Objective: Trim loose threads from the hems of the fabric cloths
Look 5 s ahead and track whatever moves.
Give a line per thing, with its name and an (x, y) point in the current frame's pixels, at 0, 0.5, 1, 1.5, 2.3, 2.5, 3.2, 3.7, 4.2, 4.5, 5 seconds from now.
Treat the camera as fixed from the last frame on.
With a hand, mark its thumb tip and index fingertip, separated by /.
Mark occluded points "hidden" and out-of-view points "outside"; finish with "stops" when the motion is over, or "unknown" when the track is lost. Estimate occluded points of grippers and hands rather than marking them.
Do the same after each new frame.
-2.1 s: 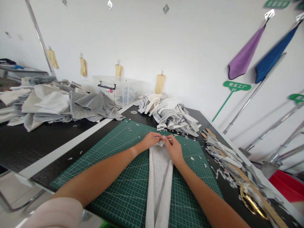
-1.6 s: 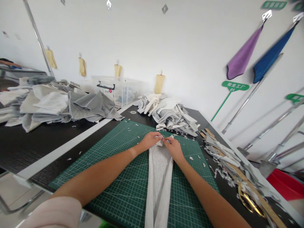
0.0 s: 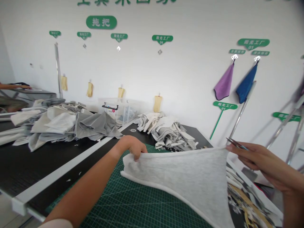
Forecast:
light grey fabric cloth: (185, 176) (181, 182) (184, 181) (181, 182) (181, 181) (190, 182) (191, 183) (190, 185) (192, 183) stops
blue thread snips: (238, 145) (218, 161) (185, 156) (171, 161) (172, 159) (167, 159) stops
left hand: (137, 159)/(145, 159) (145, 160)/(148, 157) (155, 157)/(159, 158) (158, 158)/(160, 157) (158, 153)/(158, 153) (159, 153)/(160, 156) (162, 159)/(162, 155) stops
right hand: (231, 146)/(242, 148) (219, 160)/(228, 162) (182, 159)/(184, 163) (167, 162)/(167, 165) (168, 158)/(169, 160) (164, 159)/(164, 157) (164, 158)/(163, 161) (162, 159)/(163, 163) stops

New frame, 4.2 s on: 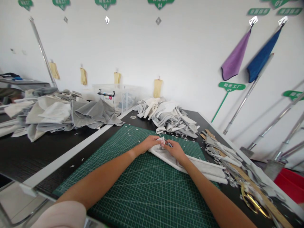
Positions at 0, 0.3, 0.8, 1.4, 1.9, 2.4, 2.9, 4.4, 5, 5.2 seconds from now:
left hand: (163, 142)/(164, 143) (163, 142)/(164, 142) (163, 143)/(164, 142) (164, 144)/(162, 146) (164, 146)/(161, 149) (165, 145)/(162, 145) stops

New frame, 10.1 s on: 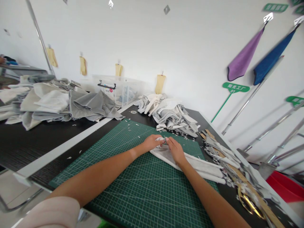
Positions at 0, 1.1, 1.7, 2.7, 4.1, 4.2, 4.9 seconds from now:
light grey fabric cloth: (191, 164) (192, 164) (192, 164) (192, 164) (172, 122) (175, 125) (193, 123)
blue thread snips: (166, 141) (168, 140) (172, 140) (167, 141) hidden hidden (191, 147)
left hand: (165, 142)/(161, 145) (164, 140)/(162, 144) (165, 140)/(164, 141) (160, 135)/(161, 134) (143, 71)/(140, 71) (142, 73)/(139, 73) (140, 80)/(136, 87)
right hand: (168, 139)/(168, 146) (167, 139)/(166, 142) (167, 139)/(166, 143) (163, 143)/(165, 143) (234, 130)/(225, 127) (239, 128)/(228, 128) (273, 119)/(268, 130)

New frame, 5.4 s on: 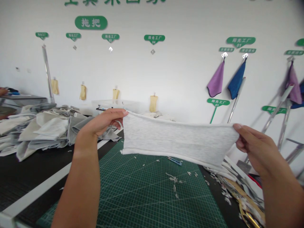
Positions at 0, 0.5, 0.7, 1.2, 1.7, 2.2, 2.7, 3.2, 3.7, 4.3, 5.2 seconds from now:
light grey fabric cloth: (177, 141) (179, 141) (180, 138) (178, 141) (177, 157) (178, 168) (179, 169) (175, 168) (170, 168) (172, 166) (102, 135)
left hand: (128, 114)/(128, 119) (128, 112)/(127, 118) (128, 113)/(125, 118) (128, 112)/(125, 119) (156, 120)/(153, 126) (177, 140)/(176, 146) (179, 147)/(176, 146) (177, 152)/(174, 152) (177, 138)/(174, 140) (168, 155)/(165, 154) (101, 135)/(92, 134)
right hand: (234, 127)/(235, 135) (237, 127)/(238, 133) (239, 127)/(239, 133) (237, 127)/(239, 133) (203, 130)/(207, 139) (181, 140)/(183, 144) (177, 144)/(180, 147) (181, 154)/(179, 150) (176, 162)/(170, 156) (179, 161)/(177, 161) (177, 173)/(179, 177)

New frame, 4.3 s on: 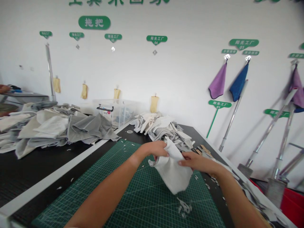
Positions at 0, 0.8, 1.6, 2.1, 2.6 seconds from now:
light grey fabric cloth: (172, 168) (102, 134) (96, 136) (99, 137) (103, 138)
left hand: (168, 157)/(166, 155) (101, 134)/(92, 133) (110, 142)/(108, 141) unknown
right hand: (179, 163)/(177, 163) (177, 176)/(179, 180) (172, 166)/(173, 171) (168, 145)/(168, 149) (164, 129)/(164, 133)

